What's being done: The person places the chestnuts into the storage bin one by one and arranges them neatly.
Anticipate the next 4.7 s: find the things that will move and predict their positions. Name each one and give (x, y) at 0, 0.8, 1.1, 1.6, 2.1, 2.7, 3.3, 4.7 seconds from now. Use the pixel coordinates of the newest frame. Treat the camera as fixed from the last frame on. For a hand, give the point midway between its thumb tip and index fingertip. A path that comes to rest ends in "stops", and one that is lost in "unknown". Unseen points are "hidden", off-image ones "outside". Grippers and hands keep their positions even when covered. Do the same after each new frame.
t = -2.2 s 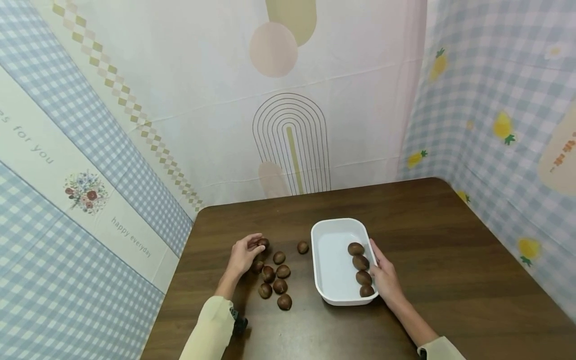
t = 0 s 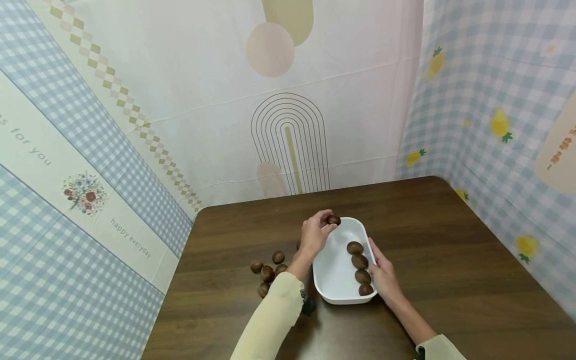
brown chestnut: (334, 220) (346, 228) (348, 232) stops
left hand: (336, 217) (350, 225) (352, 229) (354, 232) (353, 230) (343, 219) (291, 219) (274, 287)

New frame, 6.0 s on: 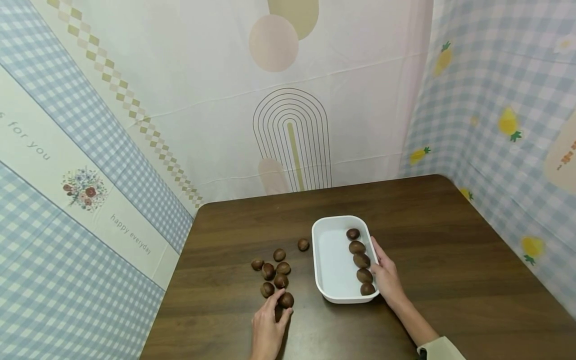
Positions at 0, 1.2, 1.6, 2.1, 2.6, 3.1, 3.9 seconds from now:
brown chestnut: (286, 300) (288, 290) (299, 269) (325, 258) (342, 261) (351, 274) (353, 288)
left hand: (291, 298) (292, 289) (304, 268) (330, 257) (346, 261) (355, 274) (355, 275)

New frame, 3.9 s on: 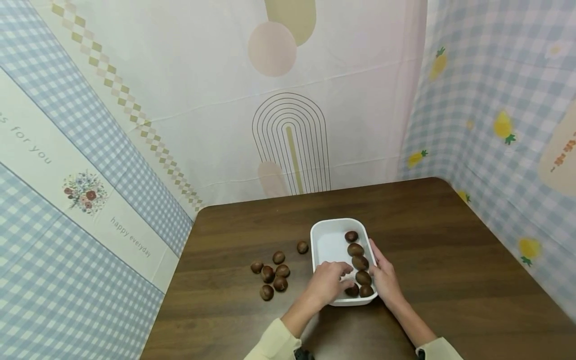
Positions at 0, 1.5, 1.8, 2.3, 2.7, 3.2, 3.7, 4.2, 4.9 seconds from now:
brown chestnut: (256, 267) (256, 267) (257, 265) (257, 265) (257, 265) (256, 265) (253, 256) (270, 239) (309, 230)
left hand: (354, 276) (255, 255) (257, 260) (260, 262) (261, 263) (260, 264) (257, 254) (272, 239) (311, 229)

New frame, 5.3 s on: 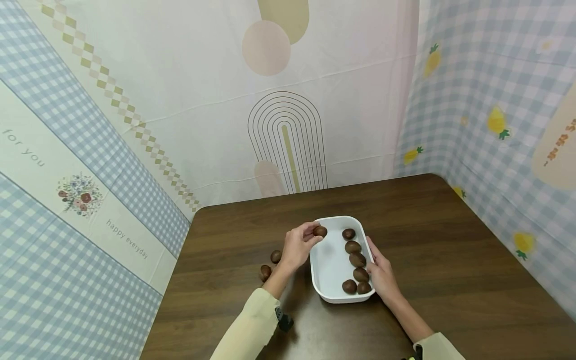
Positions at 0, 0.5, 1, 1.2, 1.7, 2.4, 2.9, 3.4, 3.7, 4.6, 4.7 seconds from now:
brown chestnut: (320, 231) (335, 241) (345, 255) (344, 260) (346, 272) stops
brown chestnut: (300, 246) (300, 246) (300, 246) (300, 246) (300, 246) (300, 246) (300, 246) (300, 246) (300, 245) (296, 233) (300, 229)
left hand: (323, 230) (338, 238) (348, 254) (347, 259) (349, 270) (323, 231) (301, 229) (302, 238) (305, 242) (301, 232) (306, 229)

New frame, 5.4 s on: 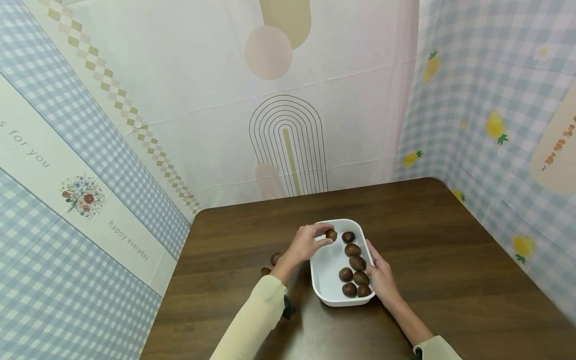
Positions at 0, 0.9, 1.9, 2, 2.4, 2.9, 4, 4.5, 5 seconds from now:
brown chestnut: (331, 235) (339, 249) (342, 260) stops
left hand: (336, 234) (344, 250) (325, 233) (321, 231) (298, 231) (280, 240) (279, 256) stops

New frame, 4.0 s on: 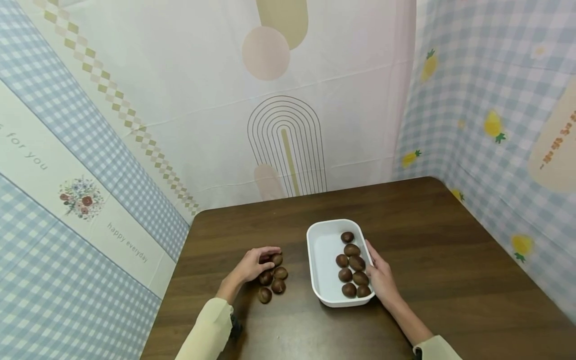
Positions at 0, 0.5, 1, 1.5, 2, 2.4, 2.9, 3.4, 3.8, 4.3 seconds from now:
brown chestnut: (276, 259) (276, 259) (277, 258) (280, 251) (283, 241) (288, 237) (303, 233) (316, 232) (325, 232) (330, 232)
left hand: (279, 256) (280, 257) (281, 255) (283, 248) (287, 241) (293, 236) (306, 233) (320, 231) (330, 230) (336, 230)

